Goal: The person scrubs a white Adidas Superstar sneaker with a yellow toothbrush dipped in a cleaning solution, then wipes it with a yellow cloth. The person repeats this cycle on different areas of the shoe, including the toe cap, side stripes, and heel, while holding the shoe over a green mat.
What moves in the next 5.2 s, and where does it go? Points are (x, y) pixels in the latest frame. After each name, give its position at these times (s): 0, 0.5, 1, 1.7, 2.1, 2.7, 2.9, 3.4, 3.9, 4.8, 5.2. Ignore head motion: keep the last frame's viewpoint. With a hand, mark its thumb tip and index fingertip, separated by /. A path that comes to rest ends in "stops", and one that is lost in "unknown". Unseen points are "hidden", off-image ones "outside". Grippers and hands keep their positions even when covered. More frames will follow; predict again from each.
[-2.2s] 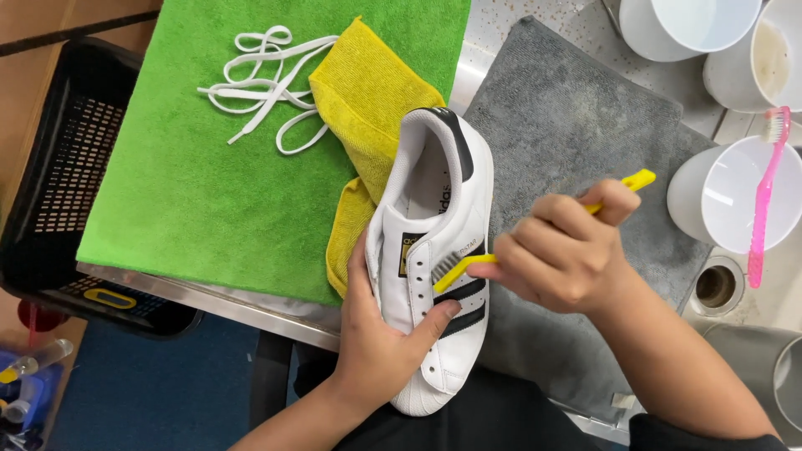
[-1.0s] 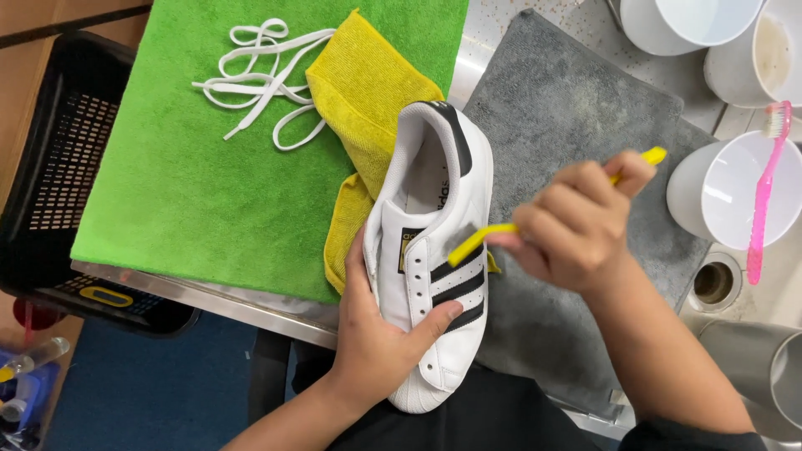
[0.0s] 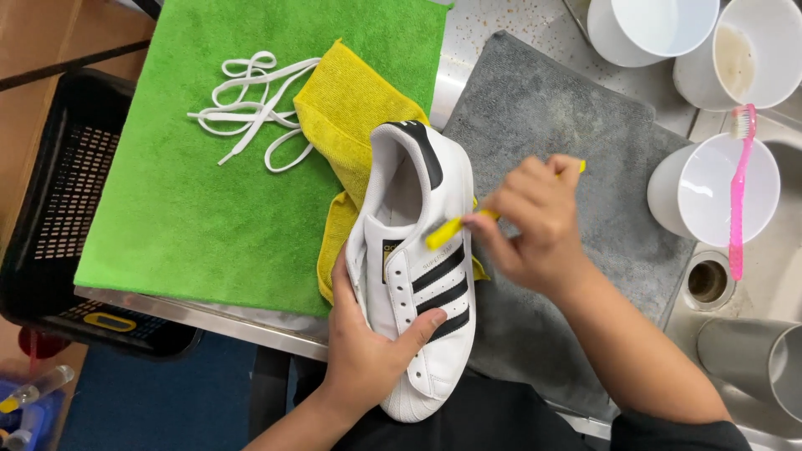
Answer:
white Adidas sneaker: (415, 269) (337, 274) (293, 283) (330, 231) (334, 234) (328, 224) (333, 218) (322, 248) (313, 318) (374, 356) (388, 341)
yellow scrubbing brush: (504, 207) (555, 154) stops
yellow cloth: (351, 140) (351, 140) (427, 192) (423, 245) (432, 243) (446, 214) (427, 214) (440, 198) (450, 136) (421, 142) (421, 142)
left hand: (439, 313)/(349, 243) (337, 317)/(274, 243) (313, 328)/(225, 249) (342, 255)/(279, 188) (322, 238)/(285, 189) (335, 239)/(284, 191) (362, 260)/(281, 196) (338, 279)/(295, 234) (294, 380)/(269, 295) (360, 408)/(331, 307) (371, 406)/(339, 304)
right hand: (468, 207)/(492, 217) (487, 153)/(494, 133) (473, 159)/(480, 152) (477, 219)/(449, 212) (423, 228)/(407, 213) (423, 218)/(410, 209) (449, 190)/(431, 183) (456, 177)/(437, 150) (418, 120)/(408, 114) (473, 235)/(429, 215) (502, 240)/(453, 210)

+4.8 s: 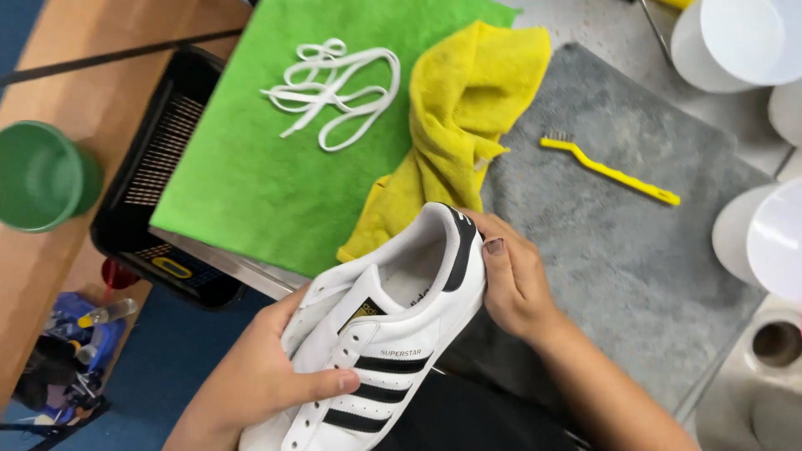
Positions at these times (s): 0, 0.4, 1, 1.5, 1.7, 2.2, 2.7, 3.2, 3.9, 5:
white Adidas sneaker: (380, 338) (395, 327) (384, 314) (394, 333) (397, 338) (372, 362) (388, 350) stops
yellow scrubbing brush: (610, 172) (610, 172) (610, 172) (610, 172) (610, 172) (610, 172) (602, 174) (547, 258) (572, 278) (517, 299)
left hand: (357, 382)/(351, 287) (369, 384)/(359, 287) (340, 330)/(369, 278) (324, 358)/(366, 285) (320, 370)/(363, 292) (286, 397)/(352, 307) (323, 373)/(361, 303) (353, 370)/(355, 310) (356, 371)/(355, 313) (351, 375)/(347, 317)
right hand: (493, 240)/(455, 216) (522, 251)/(481, 215) (538, 232)/(479, 213) (574, 272)/(488, 236) (590, 294)/(497, 249) (558, 307)/(468, 261) (610, 185)/(609, 171) (524, 263)/(543, 267) (563, 275)/(560, 293) (513, 291)/(537, 323)

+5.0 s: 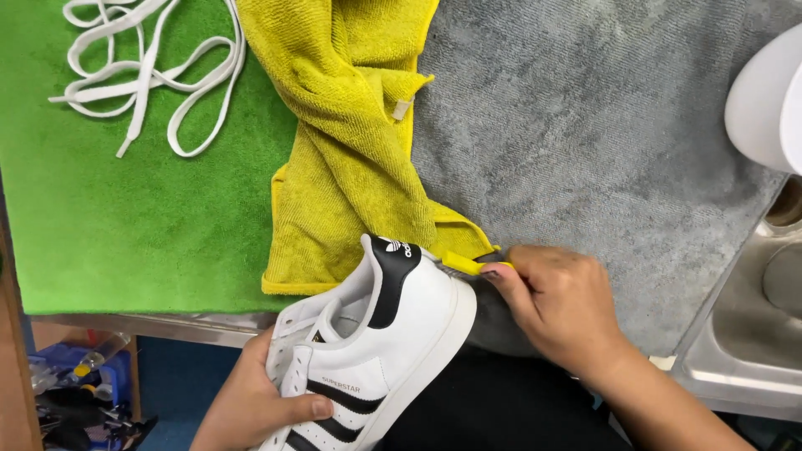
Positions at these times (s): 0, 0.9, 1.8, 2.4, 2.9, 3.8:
yellow scrubbing brush: (495, 267) (500, 244) (496, 264) (517, 244) (494, 267) (518, 237)
right hand: (488, 260)/(526, 287) (482, 253)/(521, 274) (472, 274)/(522, 272) (468, 266)/(539, 251) (453, 287)/(519, 262) (484, 258)/(539, 251)

